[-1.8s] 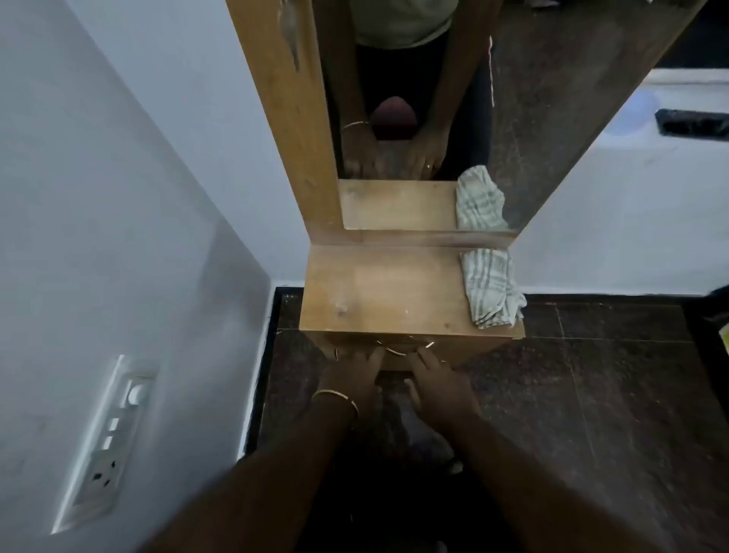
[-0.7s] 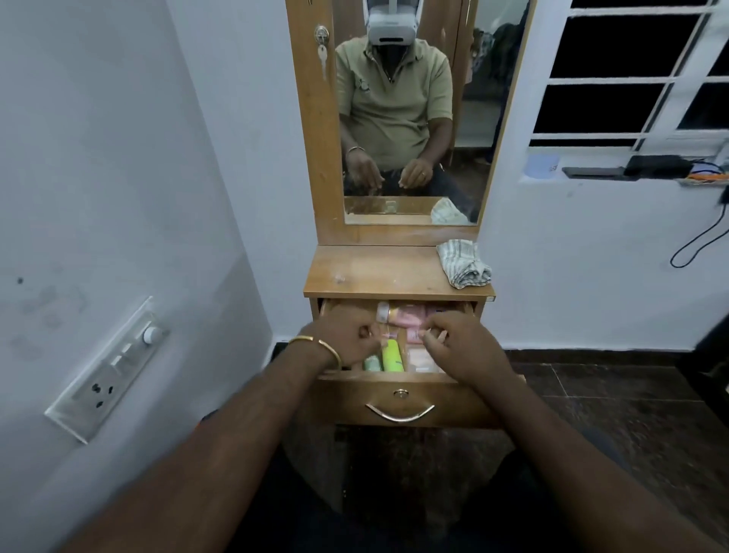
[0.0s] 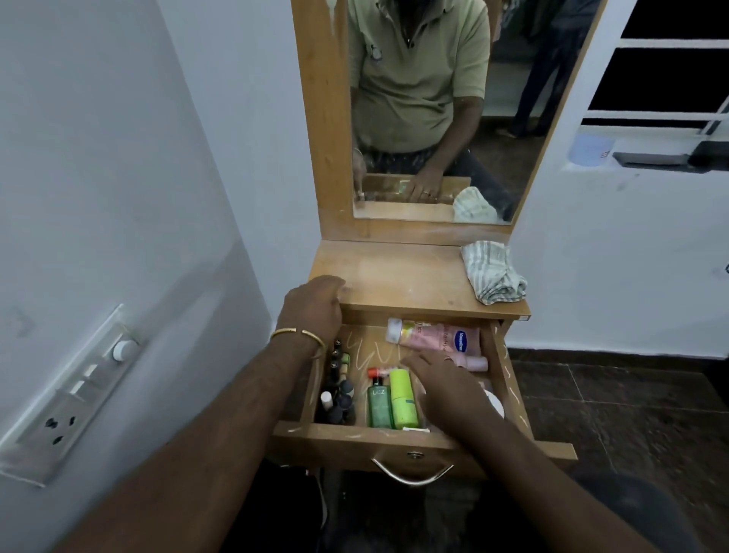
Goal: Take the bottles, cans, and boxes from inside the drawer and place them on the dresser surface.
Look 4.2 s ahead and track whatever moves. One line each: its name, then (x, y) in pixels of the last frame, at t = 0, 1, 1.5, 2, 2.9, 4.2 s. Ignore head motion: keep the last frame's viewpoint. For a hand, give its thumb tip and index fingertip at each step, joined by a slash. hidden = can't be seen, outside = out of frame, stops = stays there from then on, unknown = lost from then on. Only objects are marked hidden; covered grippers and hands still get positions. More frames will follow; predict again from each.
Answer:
green nail polish bottle: (345, 358) (345, 358) (335, 362) (350, 310) (318, 307) (342, 268)
orange nail polish bottle: (343, 369) (343, 369) (343, 369) (343, 369) (334, 372) (361, 270)
left hand: (330, 300)/(343, 285) (328, 291)/(337, 288) (326, 293)/(338, 288) (345, 324)/(353, 303) (323, 320)/(322, 304) (349, 280)/(339, 273)
right hand: (424, 386)/(400, 356) (351, 352)/(341, 333) (340, 356)/(326, 348) (358, 301)/(350, 295) (342, 365)/(322, 358) (364, 259)/(357, 241)

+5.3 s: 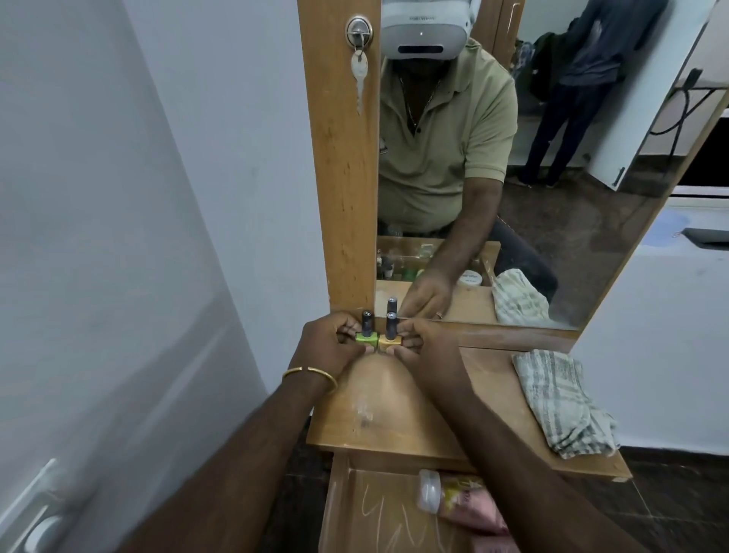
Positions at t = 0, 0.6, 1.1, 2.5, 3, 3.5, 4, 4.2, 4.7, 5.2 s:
beige nail polish with tall black cap: outside outside outside (341, 501) (355, 471) (366, 396) (368, 351) (366, 344) (368, 340) (367, 336)
small bottle with white band and dark top: hidden hidden hidden outside (392, 501) (396, 407) (391, 349) (391, 348) (389, 345) (388, 342)
left hand: (371, 351)/(362, 336) (359, 388)/(352, 361) (333, 531)/(330, 499) outside/(357, 526) (370, 534)/(363, 499) (387, 430)/(377, 401) (382, 368)/(375, 353) (379, 362)/(371, 343) (380, 359)/(364, 328) (366, 409)/(349, 372)
right hand: (391, 352)/(395, 330) (389, 408)/(398, 384) outside outside (390, 537)/(391, 513) (392, 422)/(397, 404) (387, 359)/(395, 341) (386, 356)/(394, 341) (383, 364)/(397, 339) (383, 417)/(397, 388)

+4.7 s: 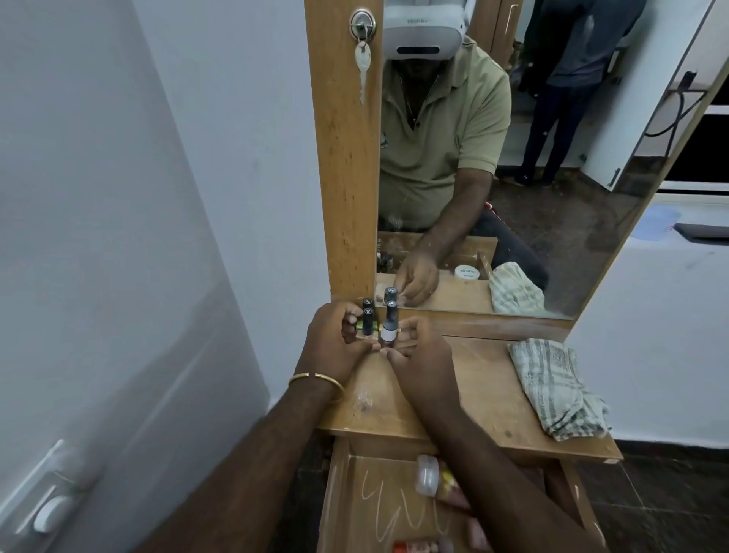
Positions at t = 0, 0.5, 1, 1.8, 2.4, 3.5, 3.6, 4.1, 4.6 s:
black-capped nail polish with white label: outside outside outside (374, 533) (336, 511) (363, 389) (364, 373) (366, 347) (367, 345)
small bottle with wide dark cap: outside outside outside outside outside (393, 393) (394, 375) (386, 342) (385, 340)
left hand: (380, 346)/(365, 316) (367, 391)/(350, 356) (343, 527)/(331, 494) outside/(369, 537) outside/(350, 547) (371, 430)/(363, 411) (376, 407)/(359, 392) (379, 369)/(360, 354) (375, 362)/(358, 343)
right hand: (383, 352)/(397, 327) (383, 399)/(397, 370) outside (381, 546)/(377, 540) outside (386, 414)/(399, 388) (386, 391)/(401, 365) (378, 356)/(391, 337) (380, 367)/(399, 328)

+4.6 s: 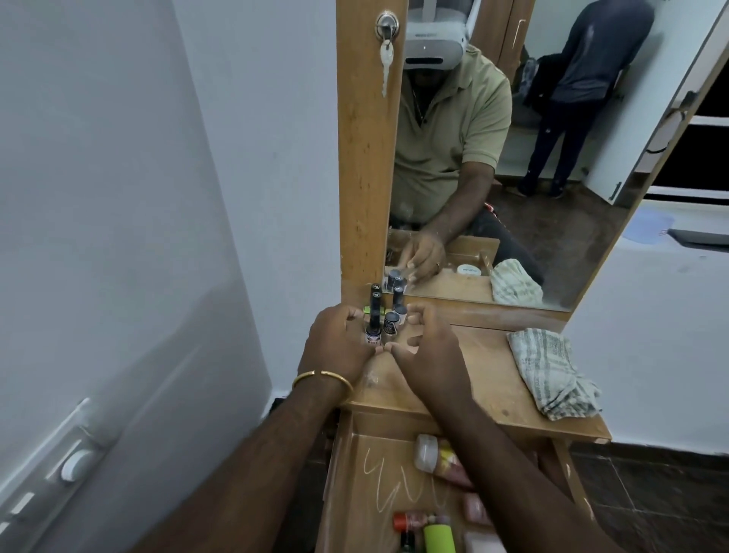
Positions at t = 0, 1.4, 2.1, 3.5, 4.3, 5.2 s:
dark nail polish with white cap: hidden (366, 511) (345, 450) (373, 344) (373, 335) (374, 333)
small pinkish bottle with wide dark cap: outside outside outside (400, 357) (388, 339) (389, 335)
left hand: (382, 341)/(366, 323) (352, 543)/(358, 499) (349, 507)/(338, 475) (377, 365)/(372, 349) (376, 357)/(365, 334) (356, 486)/(346, 429)
right hand: (386, 346)/(406, 310) (366, 507)/(370, 522) outside (399, 361)/(403, 353) (387, 363)/(402, 330) outside

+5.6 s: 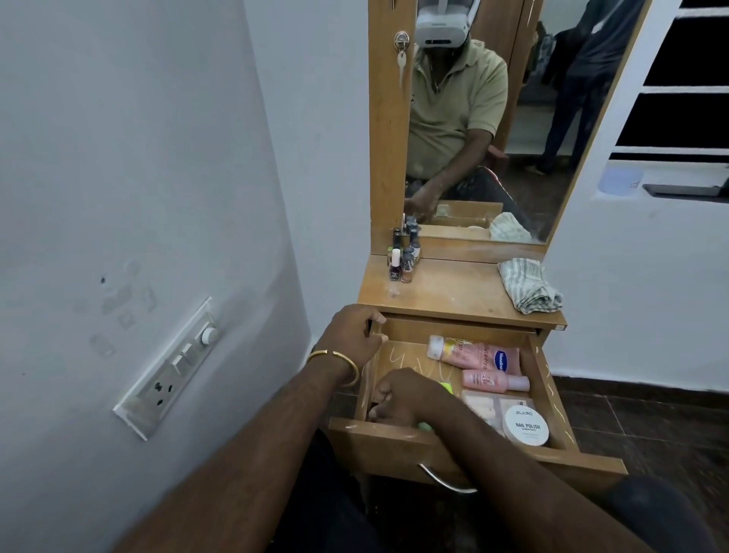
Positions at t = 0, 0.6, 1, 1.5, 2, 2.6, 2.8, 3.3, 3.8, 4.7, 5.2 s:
small clear-capped lipstick: (372, 412) (402, 293) (391, 281) (394, 275) (393, 276) (394, 273) (394, 274) (394, 274) (393, 272) (393, 272) hidden
pink lip balm tube with red cap: hidden (423, 383) (423, 383) (422, 384) (415, 328) (407, 263) stops
clear green bottle with black cap: (425, 417) (425, 417) (425, 417) (425, 417) (425, 417) (425, 417) (425, 417) (425, 417) (425, 417) (422, 375) (399, 285)
left hand: (385, 335)/(383, 321) (403, 307)/(400, 296) (399, 288)/(393, 277) (395, 282)/(392, 274) (392, 283)/(388, 272) (394, 283)/(388, 276) (393, 283)/(388, 277) (391, 284)/(388, 276) (390, 313)/(389, 293) (395, 327)/(393, 337) (376, 249)/(404, 282)
right hand: (372, 413)/(382, 415) (407, 290)/(408, 290) (431, 378)/(426, 374) (438, 385)/(432, 370) (415, 330)/(421, 329) (400, 274)/(410, 255) (402, 274)/(411, 257) (405, 286)/(419, 261) (413, 368)/(423, 350) (408, 361)/(423, 358) (393, 274)/(413, 278)

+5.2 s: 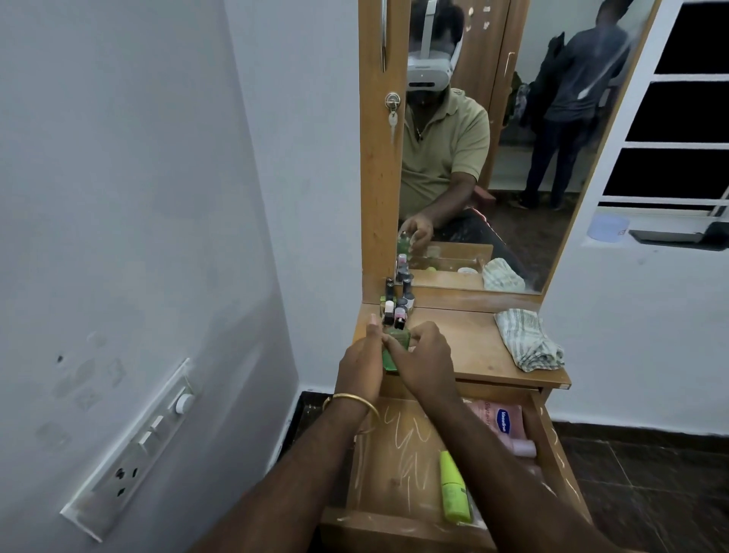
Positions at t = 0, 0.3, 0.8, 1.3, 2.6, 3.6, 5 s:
clear green bottle with black cap: (394, 345) (386, 331) stops
lime green spray can: (454, 488) (454, 488) (454, 488) (454, 488) (447, 367) (425, 295) (432, 296)
left hand: (370, 314)/(400, 343) (363, 302)/(390, 326) (366, 304)/(387, 321) (360, 325)/(377, 343) (455, 401)/(445, 388) (363, 350)/(366, 325) (481, 443)/(477, 426)
right hand: (388, 335)/(409, 338) (402, 307)/(394, 328) (403, 303)/(394, 326) (405, 397)/(418, 391) (429, 386)/(448, 361) (415, 310)/(431, 293) (483, 351)/(498, 329)

